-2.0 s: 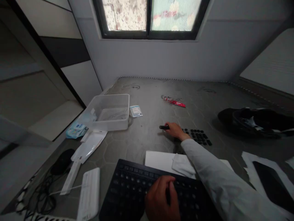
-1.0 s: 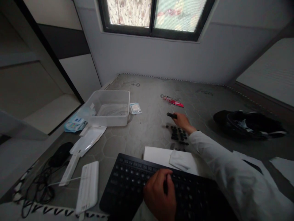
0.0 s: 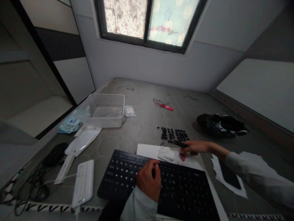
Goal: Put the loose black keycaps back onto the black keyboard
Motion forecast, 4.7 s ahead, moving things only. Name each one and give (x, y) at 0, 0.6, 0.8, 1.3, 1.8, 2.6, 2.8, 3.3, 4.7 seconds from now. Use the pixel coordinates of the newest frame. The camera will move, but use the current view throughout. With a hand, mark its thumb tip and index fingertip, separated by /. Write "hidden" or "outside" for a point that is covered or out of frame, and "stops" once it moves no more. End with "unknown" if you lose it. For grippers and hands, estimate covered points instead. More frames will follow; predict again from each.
black stick-shaped keycap tool: (183, 145) (182, 144) (184, 138) (174, 138) (170, 150) (173, 166) (171, 166) (169, 161) (156, 126)
small black keycap: hidden hidden (182, 143) (166, 145) (163, 164) (162, 163) (162, 163) (161, 160) hidden
right hand: (182, 154)/(184, 157) (182, 153)/(185, 156) (179, 142)/(185, 147) (167, 145)/(171, 151) (164, 163)/(170, 170) (171, 165)/(162, 163) (173, 163)/(162, 162) (173, 161)/(162, 158) (156, 128)/(157, 127)

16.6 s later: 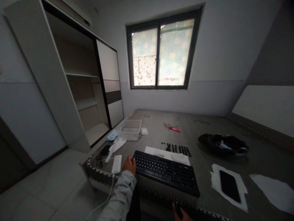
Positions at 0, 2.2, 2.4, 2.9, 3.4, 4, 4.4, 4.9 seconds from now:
black stick-shaped keycap tool: hidden (181, 184) (178, 157) (166, 149) (165, 148) (159, 148) (164, 149) (163, 151)
left hand: (133, 159)/(130, 155) (161, 171)/(160, 163) (160, 170)/(160, 163) (160, 170)/(160, 163) (160, 170)/(159, 163) (158, 170)/(159, 165) (156, 167)/(158, 164) (154, 160)/(158, 159)

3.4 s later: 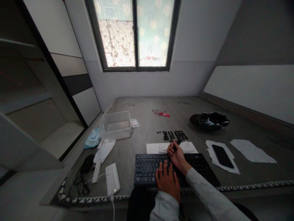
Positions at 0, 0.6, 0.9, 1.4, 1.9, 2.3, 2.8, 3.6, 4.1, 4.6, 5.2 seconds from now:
black stick-shaped keycap tool: (177, 144) (169, 145) (174, 145) (174, 149) (176, 150) (178, 150) (179, 150) (178, 146) (179, 147) (178, 147) (176, 145)
left hand: (175, 171)/(171, 163) (172, 172)/(171, 165) (169, 170)/(170, 165) (162, 160)/(166, 157) stops
right hand: (173, 140)/(173, 147) (164, 142)/(165, 148) (168, 142)/(169, 148) (168, 145)/(169, 152) unknown

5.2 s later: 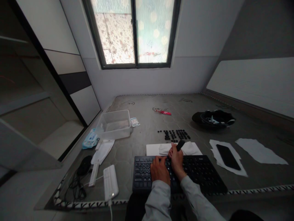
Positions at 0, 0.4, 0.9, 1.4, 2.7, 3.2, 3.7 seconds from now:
black stick-shaped keycap tool: (179, 147) (173, 144) (172, 153) (172, 157) hidden hidden hidden
left hand: (163, 163)/(167, 157) (162, 162)/(166, 158) (163, 162)/(165, 159) (162, 161)/(165, 158) (159, 159)/(162, 155) (161, 157)/(162, 155) (164, 160)/(164, 157)
right hand: (173, 143)/(173, 151) (166, 142)/(168, 150) (165, 151)/(167, 154) (164, 153)/(167, 160) unknown

